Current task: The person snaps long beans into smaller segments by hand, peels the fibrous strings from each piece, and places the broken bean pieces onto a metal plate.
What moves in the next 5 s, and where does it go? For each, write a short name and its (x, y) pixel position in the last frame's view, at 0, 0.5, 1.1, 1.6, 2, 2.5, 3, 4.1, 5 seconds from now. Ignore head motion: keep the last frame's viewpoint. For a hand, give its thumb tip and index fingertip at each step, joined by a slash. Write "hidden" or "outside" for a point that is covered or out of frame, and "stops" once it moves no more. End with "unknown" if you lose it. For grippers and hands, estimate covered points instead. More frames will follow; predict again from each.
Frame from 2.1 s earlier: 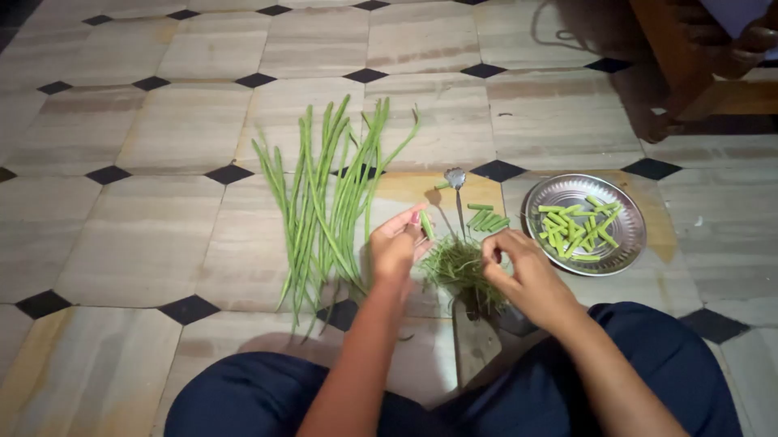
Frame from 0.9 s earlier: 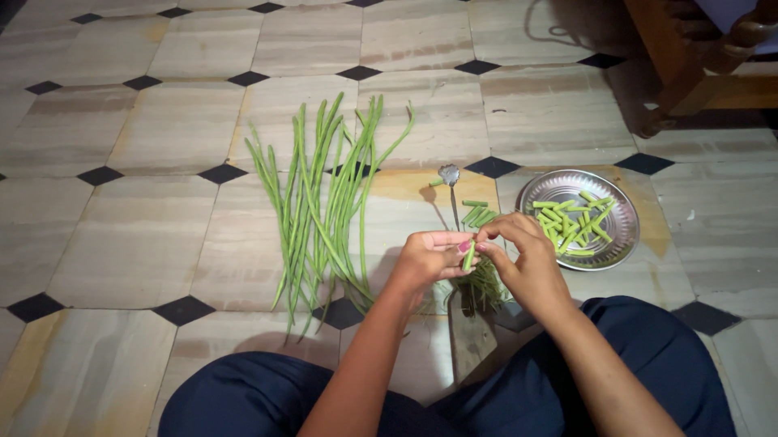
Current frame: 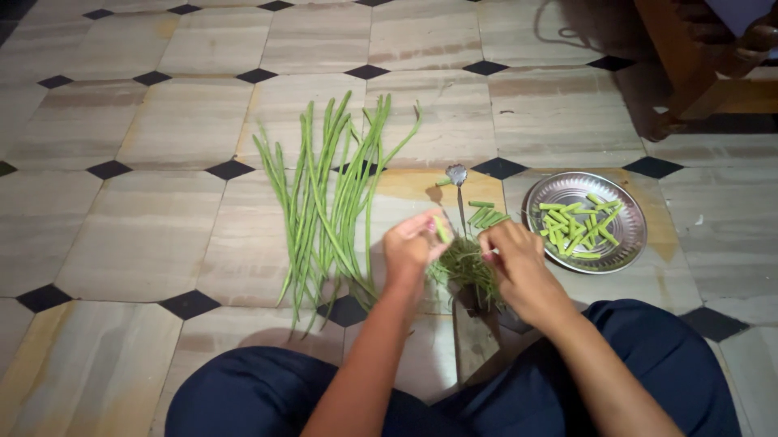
short green bean piece: (441, 229) (461, 236) (478, 252) (476, 255) (476, 257) (477, 260) (478, 261) (446, 232) (477, 256)
left hand: (428, 234)/(436, 211) (454, 236)/(462, 218) (473, 244)/(480, 231) (474, 243)/(480, 233) (475, 247)/(480, 236) (475, 249)/(481, 241) (476, 250)/(481, 241) (438, 231)/(446, 213) (477, 243)/(483, 236)
right hand: (489, 258)/(487, 253) (497, 241)/(505, 232) (487, 244)/(495, 233) (488, 246)/(493, 236) (487, 246)/(492, 237) (489, 253)/(491, 243) (488, 250)/(493, 242) (494, 252)/(493, 247) (489, 246)/(492, 237)

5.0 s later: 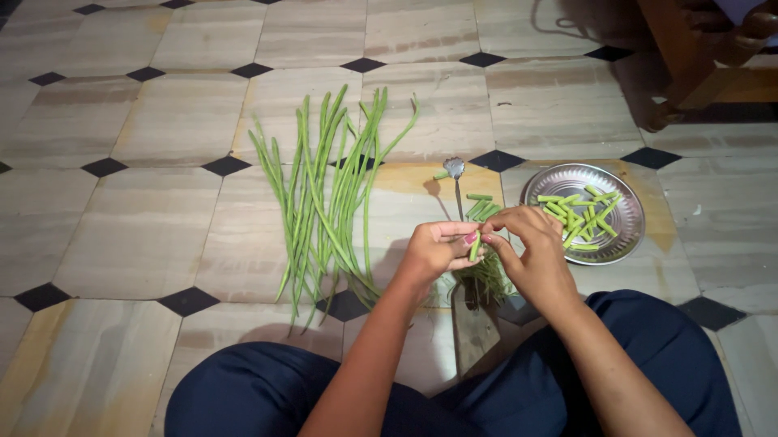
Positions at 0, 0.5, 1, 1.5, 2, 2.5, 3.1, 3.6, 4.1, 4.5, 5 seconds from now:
short green bean piece: (474, 248) (476, 251) (477, 255) (438, 223) (474, 247) (477, 251) (478, 251) (425, 215) (462, 232) (477, 247) (477, 254)
left hand: (474, 235)/(480, 228) (476, 241)/(484, 235) (475, 244)/(483, 238) (432, 220)/(441, 203) (470, 239)/(478, 230) (473, 240)/(481, 231) (477, 240)/(485, 232) (417, 212)/(423, 197) (461, 222)/(467, 212) (475, 236)/(481, 227) (478, 241)/(485, 235)

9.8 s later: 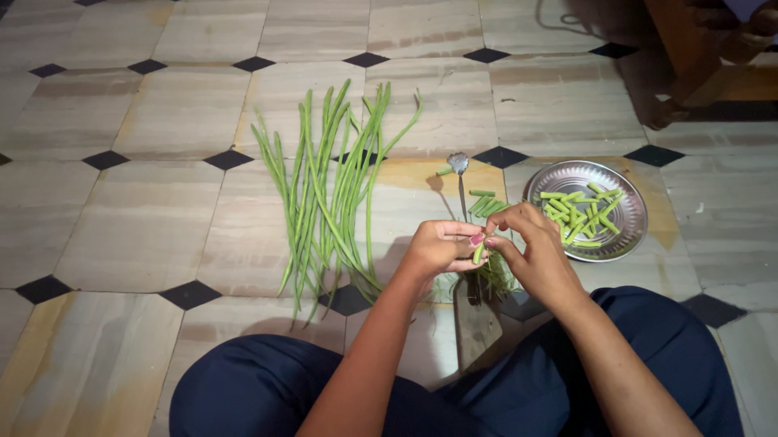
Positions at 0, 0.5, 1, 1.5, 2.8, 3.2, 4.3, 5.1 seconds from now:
short green bean piece: (478, 251) (475, 255) (476, 254) (450, 226) (478, 247) (478, 253) (477, 248) (477, 247)
left hand: (478, 239)/(484, 234) (477, 242)/(483, 240) (475, 240)/(480, 237) (440, 223)/(449, 209) (476, 234)/(481, 229) (478, 241)/(482, 238) (476, 236)/(481, 232) (476, 236)/(481, 229)
right hand: (488, 241)/(492, 228) (486, 244)/(488, 232) (493, 241)/(486, 232) (490, 254)/(482, 245) (488, 236)/(493, 225) (488, 243)/(491, 230) (487, 238)/(492, 226) (487, 239)/(495, 224)

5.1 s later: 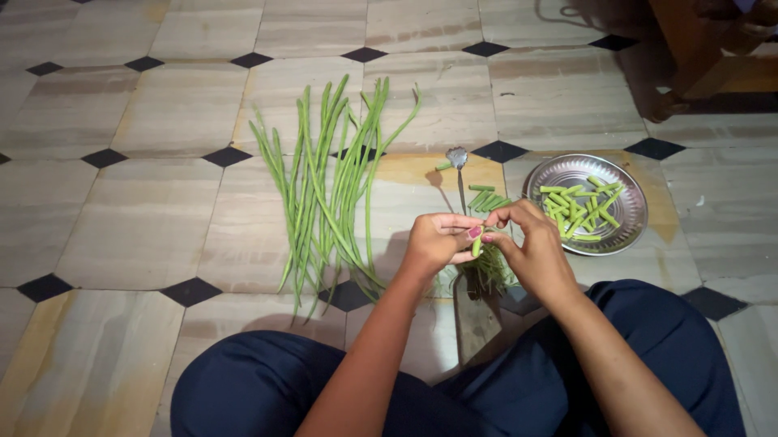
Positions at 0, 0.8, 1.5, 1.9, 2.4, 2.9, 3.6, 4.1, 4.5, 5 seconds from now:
short green bean piece: (477, 244) (475, 243) (479, 245) (456, 220) (474, 238) (449, 218) (466, 232) (473, 240) stops
left hand: (475, 233)/(480, 225) (475, 231)/(479, 224) (480, 233)/(481, 227) (448, 214)/(455, 204) (468, 231)/(478, 221) (439, 217)/(449, 203) (462, 224)/(470, 214) (472, 231)/(478, 223) stops
right hand: (486, 236)/(494, 221) (484, 235)/(494, 220) (488, 231)/(492, 224) (486, 239)/(485, 235) (488, 227)/(488, 216) (486, 256)/(476, 244) (488, 227)/(491, 215) (487, 233)/(492, 222) (485, 238)/(489, 228) (488, 238)/(489, 229)

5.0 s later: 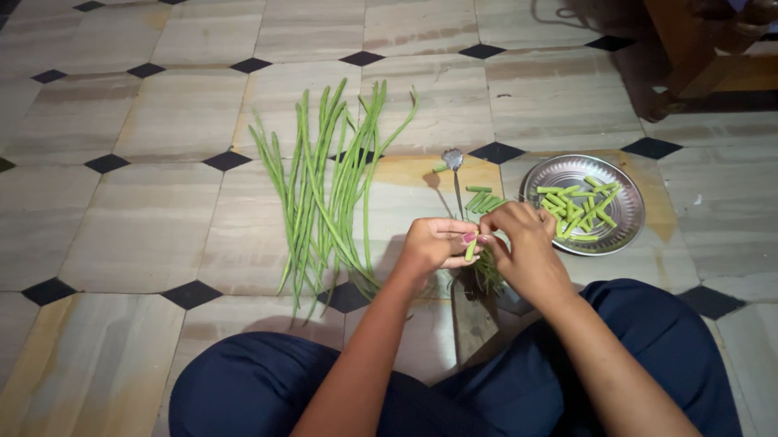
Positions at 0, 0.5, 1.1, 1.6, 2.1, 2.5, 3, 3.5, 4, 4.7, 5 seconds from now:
short green bean piece: (470, 249) (471, 249) (452, 226) (457, 221) (472, 237) (473, 230) (476, 234) (485, 234) (455, 212) (467, 228) (477, 227)
left hand: (471, 236)/(476, 231) (472, 236)/(477, 231) (444, 221)/(450, 207) (453, 216)/(460, 203) (469, 229)/(476, 218) (461, 230)/(477, 216) (463, 230)/(483, 223) (467, 233)/(491, 219) (447, 205)/(439, 178) (466, 223)/(471, 207) (465, 232)/(478, 218)
right hand: (485, 241)/(485, 233) (485, 238)/(487, 228) (485, 250)/(475, 236) (488, 231)/(500, 225) (486, 230)/(490, 224) (487, 229)/(492, 225) (496, 231)/(489, 226) (492, 231)/(480, 234) (497, 223)/(486, 231) (494, 224)/(493, 219) (489, 226)/(494, 221)

